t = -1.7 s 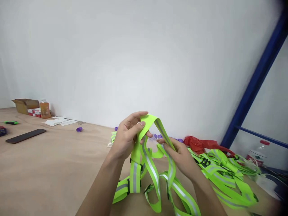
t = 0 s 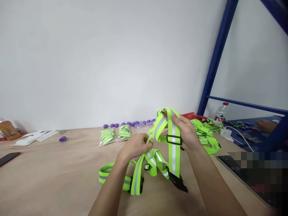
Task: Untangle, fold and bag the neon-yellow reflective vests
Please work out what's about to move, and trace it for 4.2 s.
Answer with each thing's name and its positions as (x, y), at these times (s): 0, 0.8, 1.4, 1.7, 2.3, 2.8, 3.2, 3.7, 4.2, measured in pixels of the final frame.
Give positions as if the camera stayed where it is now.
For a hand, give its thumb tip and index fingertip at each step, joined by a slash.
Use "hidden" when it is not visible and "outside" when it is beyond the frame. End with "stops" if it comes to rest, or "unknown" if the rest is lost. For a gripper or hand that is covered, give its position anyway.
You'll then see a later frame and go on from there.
neon-yellow reflective strap vest: (154, 153) (137, 154) (132, 158) (143, 162) (175, 147) (191, 145) (182, 144) (183, 144) (169, 145)
left hand: (153, 143)/(147, 145) (103, 111)/(101, 116) (119, 118)/(128, 106) (149, 134)/(145, 112) (140, 147)/(142, 146) (151, 143)/(142, 153) (168, 150)/(164, 156) (150, 139)/(152, 141) (116, 121)/(113, 130)
right hand: (170, 113)/(162, 111) (168, 121)/(173, 129) (151, 134)/(149, 139) (146, 131)/(148, 136) (197, 105)/(194, 107) (217, 104)/(213, 102) (194, 105)/(187, 106) (219, 104)/(207, 100) (206, 105)/(197, 106)

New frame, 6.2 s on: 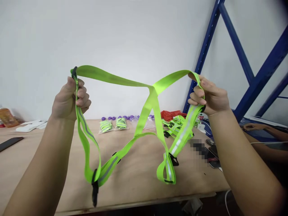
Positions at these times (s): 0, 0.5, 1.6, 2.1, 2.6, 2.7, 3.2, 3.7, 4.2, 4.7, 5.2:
neon-yellow reflective strap vest: (146, 123) (133, 143) (126, 151) (134, 149) (134, 149) (134, 149) (133, 152) (131, 155) (131, 157) (139, 158) (135, 158)
left hand: (70, 71)/(76, 84) (31, 74)/(35, 83) (61, 94)/(63, 97) (108, 123)/(106, 124) (115, 161)/(119, 150) (115, 170)/(119, 155) (97, 179)/(104, 162) (89, 186)/(97, 171) (87, 187)/(91, 174) (104, 162)/(104, 152) (135, 172)/(136, 159)
right hand: (197, 81)/(190, 74) (188, 122)/(177, 107) (164, 108)/(169, 113) (150, 121)/(152, 120) (148, 173)/(141, 163) (150, 165)/(144, 159) (164, 162)/(159, 158) (191, 168)/(184, 156) (198, 161)/(194, 154) (180, 148)/(179, 143) (145, 175)/(142, 155)

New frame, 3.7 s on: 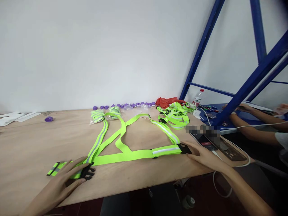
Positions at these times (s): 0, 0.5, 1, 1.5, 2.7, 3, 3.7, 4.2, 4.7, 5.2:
neon-yellow reflective strap vest: (126, 146) (126, 148) (134, 149) (129, 150) (130, 150) (131, 151) (133, 148) (135, 149) (134, 150) (135, 159)
left hand: (81, 179)/(89, 164) (78, 181)/(82, 167) (94, 157)/(95, 145) (130, 164)/(130, 150) (132, 165)/(131, 152) (136, 168)/(135, 154) (117, 167)/(118, 149) (103, 168)/(109, 155) (93, 174)/(102, 162) (97, 191)/(104, 170)
right hand: (187, 154)/(180, 143) (195, 148)/(190, 141) (179, 136)/(177, 131) (141, 165)/(137, 146) (140, 168)/(135, 146) (143, 161)/(138, 144) (162, 165)/(159, 147) (175, 155)/(170, 144) (174, 163)/(168, 155) (178, 171)/(173, 162)

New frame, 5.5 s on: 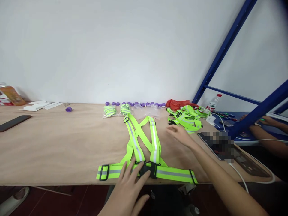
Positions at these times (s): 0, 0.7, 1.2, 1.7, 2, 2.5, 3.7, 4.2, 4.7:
left hand: (141, 191)/(151, 172) (138, 188)/(148, 166) (141, 190)/(146, 161) (145, 189)/(147, 163) (145, 184)/(147, 161) (116, 182)/(123, 174) (107, 165)/(100, 160) unknown
right hand: (166, 130)/(167, 130) (154, 110)/(155, 113) (145, 120)/(145, 120) (128, 116)/(129, 114) (131, 114)/(133, 113) (180, 145)/(181, 138) (132, 187)/(128, 169) (139, 186)/(133, 166) (140, 188)/(135, 174)

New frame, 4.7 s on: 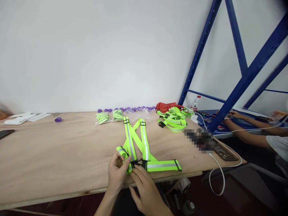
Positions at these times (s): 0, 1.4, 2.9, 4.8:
left hand: (130, 156)/(124, 160) (156, 190)/(158, 165) (138, 186)/(147, 174) unknown
right hand: (133, 186)/(128, 173) (163, 161)/(159, 150) (138, 168)/(129, 160) (137, 122)/(137, 122)

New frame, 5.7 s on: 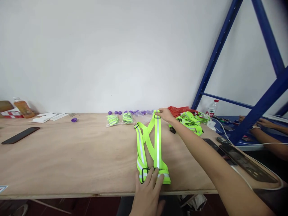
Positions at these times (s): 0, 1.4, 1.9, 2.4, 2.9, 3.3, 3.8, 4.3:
neon-yellow reflective strap vest: (151, 153) (150, 156) (149, 155) (149, 154) (150, 153) (151, 155) (152, 161) (152, 157)
left hand: (162, 197)/(165, 175) (162, 202)/(162, 178) (162, 201)/(163, 179) (152, 190)/(157, 173) (149, 189)/(152, 171) (146, 187)/(151, 172) (144, 190)/(152, 183) (148, 174)/(152, 171)
right hand: (154, 112)/(155, 111) (140, 146)/(136, 139) (135, 156)/(132, 147) (163, 190)/(156, 173) (166, 190)/(159, 171) (168, 191)/(159, 176) (172, 194)/(163, 186) (167, 177)/(165, 178)

